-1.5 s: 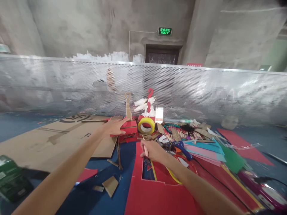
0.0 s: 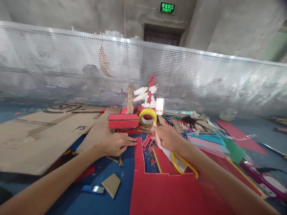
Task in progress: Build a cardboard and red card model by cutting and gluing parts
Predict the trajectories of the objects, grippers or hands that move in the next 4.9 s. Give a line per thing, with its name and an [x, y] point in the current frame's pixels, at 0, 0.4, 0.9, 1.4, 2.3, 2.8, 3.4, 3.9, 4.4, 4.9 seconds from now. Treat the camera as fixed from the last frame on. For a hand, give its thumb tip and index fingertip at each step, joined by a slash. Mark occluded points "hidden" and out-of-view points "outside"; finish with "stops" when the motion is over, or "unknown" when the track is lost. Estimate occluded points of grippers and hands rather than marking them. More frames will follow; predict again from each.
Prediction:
pink pen: [157, 136] [183, 139] [187, 133] [185, 132] [175, 139] [145, 130] [145, 133] stops
scissors with yellow and red handles: [180, 161] [180, 161] [180, 161] [180, 161] [190, 161] [185, 152] stops
right hand: [155, 139]/[154, 137] [183, 139]/[178, 126] [185, 135]/[185, 134] [182, 133]/[183, 133] [174, 143]/[173, 141] [140, 135]/[138, 135] [141, 135]/[140, 137] [140, 135]/[141, 136] [140, 136]/[141, 140] [142, 136]/[141, 140]

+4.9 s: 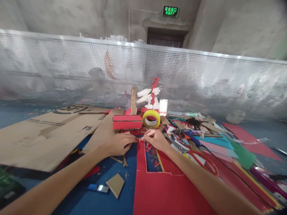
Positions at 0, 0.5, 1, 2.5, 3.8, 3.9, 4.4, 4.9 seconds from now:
large red card sheet: [163, 191] [163, 191] [163, 191] [163, 191] [158, 182] stops
pink pen: [148, 135] [149, 136] [149, 137] [151, 133] [146, 120] [145, 120] [151, 123] [150, 134]
right hand: [146, 137]/[145, 141] [145, 137]/[144, 138] [146, 138]/[144, 141] [148, 134]/[144, 134] [145, 131]/[145, 129] [145, 131]/[144, 130] [146, 129]/[146, 127] [147, 135]/[145, 137]

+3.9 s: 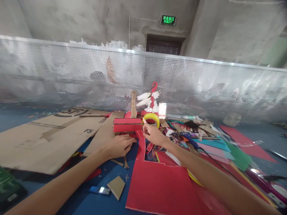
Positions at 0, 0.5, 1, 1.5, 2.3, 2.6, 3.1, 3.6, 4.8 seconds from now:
pink pen: [145, 123] [151, 126] [150, 137] [148, 139] [148, 141] [148, 142] [147, 143] [148, 145] [147, 148]
right hand: [145, 134]/[144, 133] [146, 132]/[146, 130] [147, 138]/[145, 140] [147, 141]/[144, 143] [147, 141]/[144, 144] [146, 143]/[145, 146] [147, 144]/[145, 148] [147, 145]/[145, 150] [147, 149]/[144, 153]

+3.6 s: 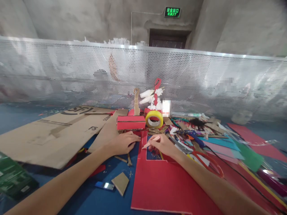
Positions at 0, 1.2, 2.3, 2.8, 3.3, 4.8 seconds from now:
large red card sheet: [163, 182] [163, 182] [163, 182] [163, 182] [163, 182] [171, 144]
pink pen: [151, 142] [151, 146] [151, 143] [156, 140] [151, 151] hidden
left hand: [135, 143]/[141, 141] [134, 143]/[141, 142] [135, 143]/[141, 142] [133, 143]/[141, 141] [137, 141]/[141, 135] [144, 119]/[144, 117]
right hand: [151, 142]/[149, 147] [150, 147]/[147, 150] [150, 144]/[149, 147] [156, 140]/[151, 140] [154, 150]/[152, 152] [182, 132]/[175, 130]

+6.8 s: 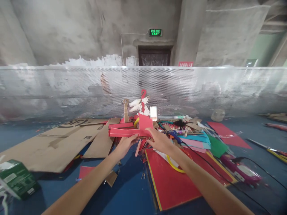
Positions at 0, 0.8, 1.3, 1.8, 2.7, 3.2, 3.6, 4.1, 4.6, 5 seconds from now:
scissors with yellow and red handles: [174, 158] [172, 155] [175, 151] [169, 150] [155, 148] [151, 148] stops
left hand: [138, 135]/[139, 136] [141, 135]/[141, 136] [137, 127]/[137, 129] [139, 130]/[138, 132] [135, 129]/[135, 130] stops
right hand: [147, 141]/[146, 131] [169, 155]/[166, 146] [177, 153]/[174, 148] unknown

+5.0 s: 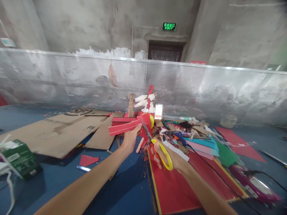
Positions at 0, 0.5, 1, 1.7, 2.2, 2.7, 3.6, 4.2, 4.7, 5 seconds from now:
large red card sheet: [145, 122] [145, 121] [145, 121] [145, 121] [144, 121] [142, 121] [141, 122] [129, 133] stops
scissors with yellow and red handles: [156, 145] [156, 145] [155, 145] [154, 144] [154, 144] [166, 136] [176, 131] [171, 134] [169, 135] [166, 139]
narrow red card strip: hidden hidden hidden hidden hidden [139, 134] [153, 143] [153, 148] [144, 128] [139, 122]
left hand: [141, 124]/[141, 126] [141, 124]/[141, 126] [142, 125]/[141, 126] [142, 125]/[142, 127] [142, 126]/[141, 126] [153, 139]/[151, 138] [150, 131]/[156, 137] [157, 153]/[155, 154] [147, 130]/[145, 134] [144, 126]/[140, 128]
right hand: [152, 145]/[154, 152] [152, 144]/[154, 152] [153, 143]/[154, 152] [151, 141]/[152, 149] [150, 139]/[152, 147] [156, 135]/[161, 133] [168, 133]/[170, 127] [164, 135]/[164, 130] [164, 131]/[164, 132] [160, 137]/[162, 140]

